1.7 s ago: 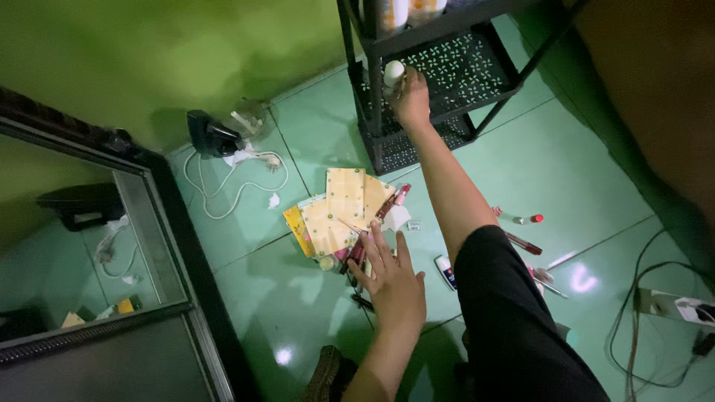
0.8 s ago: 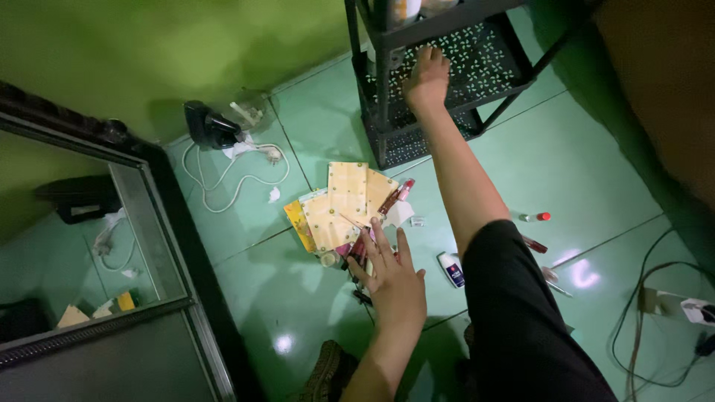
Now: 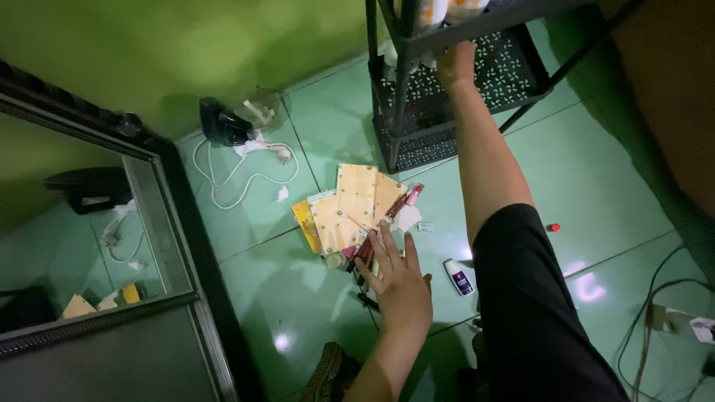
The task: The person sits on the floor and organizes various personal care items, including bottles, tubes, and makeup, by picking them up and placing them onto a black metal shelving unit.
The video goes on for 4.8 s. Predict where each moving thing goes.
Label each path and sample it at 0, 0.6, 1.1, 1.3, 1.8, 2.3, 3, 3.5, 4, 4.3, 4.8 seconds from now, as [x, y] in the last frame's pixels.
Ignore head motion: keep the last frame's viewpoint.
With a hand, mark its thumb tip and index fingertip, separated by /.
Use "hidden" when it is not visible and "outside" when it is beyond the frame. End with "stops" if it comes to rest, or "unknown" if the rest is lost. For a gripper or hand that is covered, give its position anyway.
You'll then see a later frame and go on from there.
slim white deodorant bottle: [430, 58] [447, 55] stops
left hand: [428, 276]/[404, 233] [428, 286]/[402, 240] [433, 290]/[410, 243] [429, 287]/[409, 241] [425, 274]/[405, 237] [393, 256]/[379, 230] [383, 245]/[371, 213] [416, 247]/[407, 205] [442, 267]/[435, 221] [455, 287]/[451, 239] [471, 297]/[469, 253]
right hand: [432, 41]/[436, 37] [453, 89]/[468, 60] [470, 267]/[470, 246] [498, 317]/[498, 292] [437, 278]/[450, 256] [416, 276]/[423, 262] [429, 247]/[442, 232] [460, 243]/[464, 217] [522, 294]/[527, 276] [537, 292]/[536, 278] [476, 329]/[478, 316]

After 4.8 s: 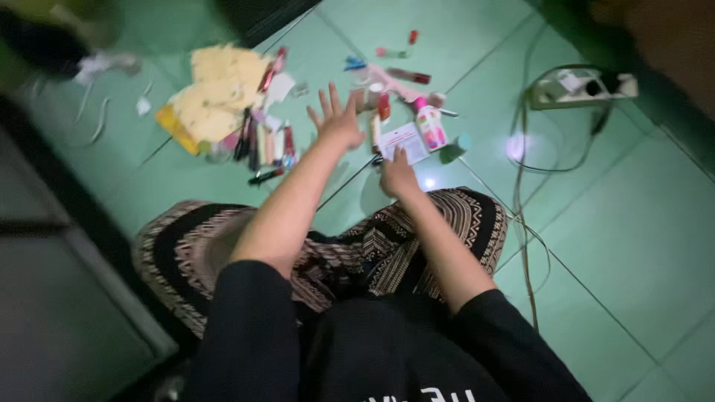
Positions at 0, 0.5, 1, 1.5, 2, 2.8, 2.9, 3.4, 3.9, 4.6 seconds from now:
teal deodorant stick: [456, 147] [456, 147] [461, 136] [466, 126] [390, 81] [357, 137] [361, 143] [389, 142] [383, 151] [361, 159]
left hand: [363, 138]/[347, 95] [341, 151]/[328, 108] [313, 157]/[301, 127] [338, 156]/[327, 127] [367, 103]/[375, 86] [359, 151]/[362, 144] [360, 156]/[364, 146] [386, 165]/[389, 146] [378, 170]/[376, 149] [356, 182]/[343, 147]
right hand: [390, 175]/[391, 164] [391, 132]/[395, 119] [449, 117]/[468, 93] [458, 131]/[476, 116] [403, 88]/[401, 50] [362, 121]/[365, 104] [362, 131]/[366, 109] [387, 153]/[402, 131] [379, 165]/[394, 147] [357, 176]/[366, 160]

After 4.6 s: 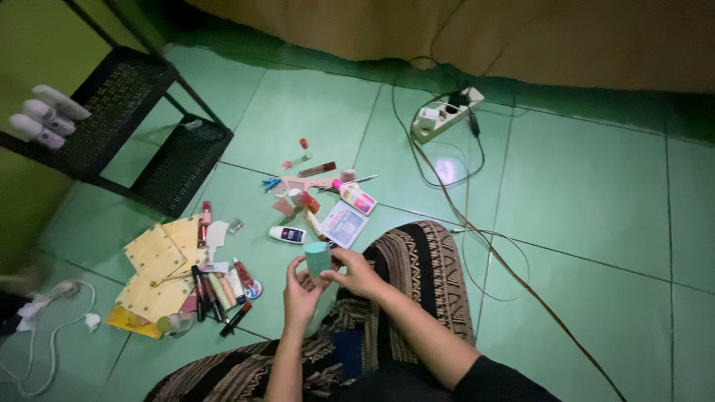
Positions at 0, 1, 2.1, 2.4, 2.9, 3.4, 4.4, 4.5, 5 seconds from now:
teal deodorant stick: [318, 260] [96, 90] [92, 94] [84, 102] stops
white bottle with red logo: [295, 198] [295, 198] [295, 198] [295, 198] [295, 198] [295, 198] [295, 198] [295, 198] [260, 197]
left hand: [328, 282]/[304, 258] [225, 256]/[202, 250] [222, 251]/[203, 246] [221, 255]/[203, 250] [273, 256]/[238, 239] [320, 277]/[282, 250] [320, 284]/[293, 262] stops
right hand: [324, 276]/[326, 258] [117, 101]/[111, 77] [120, 105]/[104, 78] [179, 129]/[159, 108] [330, 195]/[320, 181] [374, 193]/[375, 178] [344, 188]/[343, 180] [319, 197]/[317, 188] [302, 199]/[302, 194]

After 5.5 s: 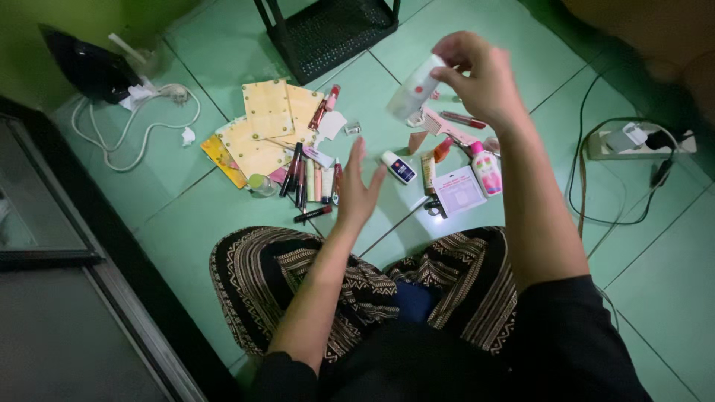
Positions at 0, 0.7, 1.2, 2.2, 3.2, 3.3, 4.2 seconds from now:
white bottle with red logo: [416, 88] outside outside outside outside outside outside
left hand: [384, 171]/[359, 139] [325, 151]/[306, 128] [336, 141]/[323, 122] [336, 139]/[326, 121] [336, 137]/[326, 120] stops
right hand: [437, 76]/[440, 57] outside outside outside unknown

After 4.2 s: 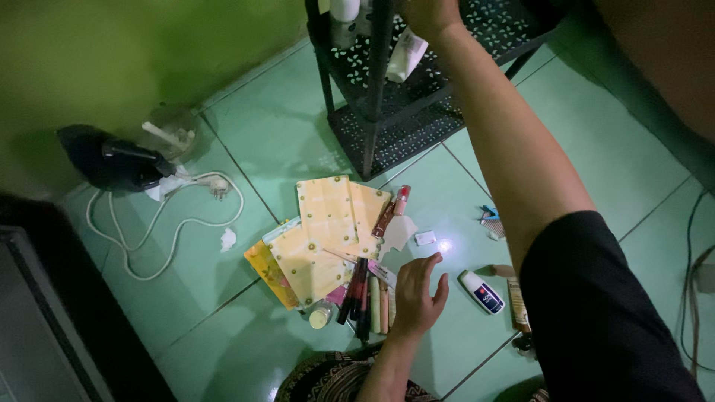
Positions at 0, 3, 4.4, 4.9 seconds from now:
left hand: [444, 274]/[437, 254] [437, 275]/[432, 256] [483, 367]/[478, 333] [479, 369]/[479, 338]
right hand: [411, 20]/outside [467, 27]/outside [603, 315]/[610, 302] [477, 324]/[477, 304]

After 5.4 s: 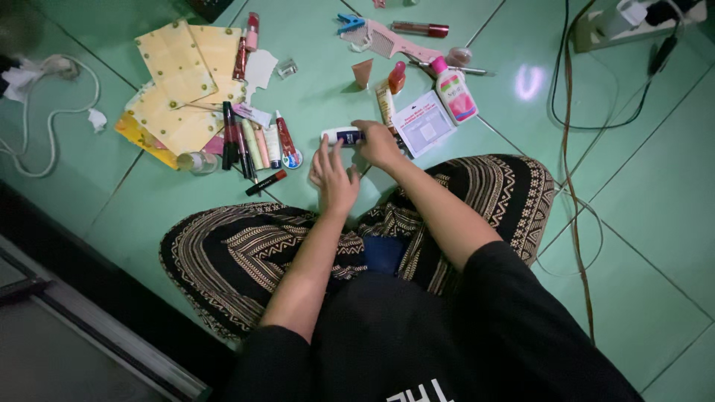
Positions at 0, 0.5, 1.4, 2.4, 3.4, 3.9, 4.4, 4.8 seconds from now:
white bottle with dark blue label: [343, 136] [363, 126] outside outside stops
pink-capped lotion bottle: [455, 93] [455, 93] [455, 93] [455, 93] [455, 93] [455, 93] [461, 97] [469, 27]
left hand: [353, 170]/[338, 142] [364, 159]/[343, 124] [299, 111]/[284, 89] [299, 113]/[286, 91] [371, 156]/[341, 123] [365, 172]/[346, 138] [371, 180]/[354, 146] [348, 136]/[320, 109]
right hand: [360, 145]/[355, 124] [360, 150]/[353, 133] outside outside [475, 89]/[498, 61] [460, 111]/[481, 89] [451, 105]/[472, 95] [453, 48]/[462, 31]

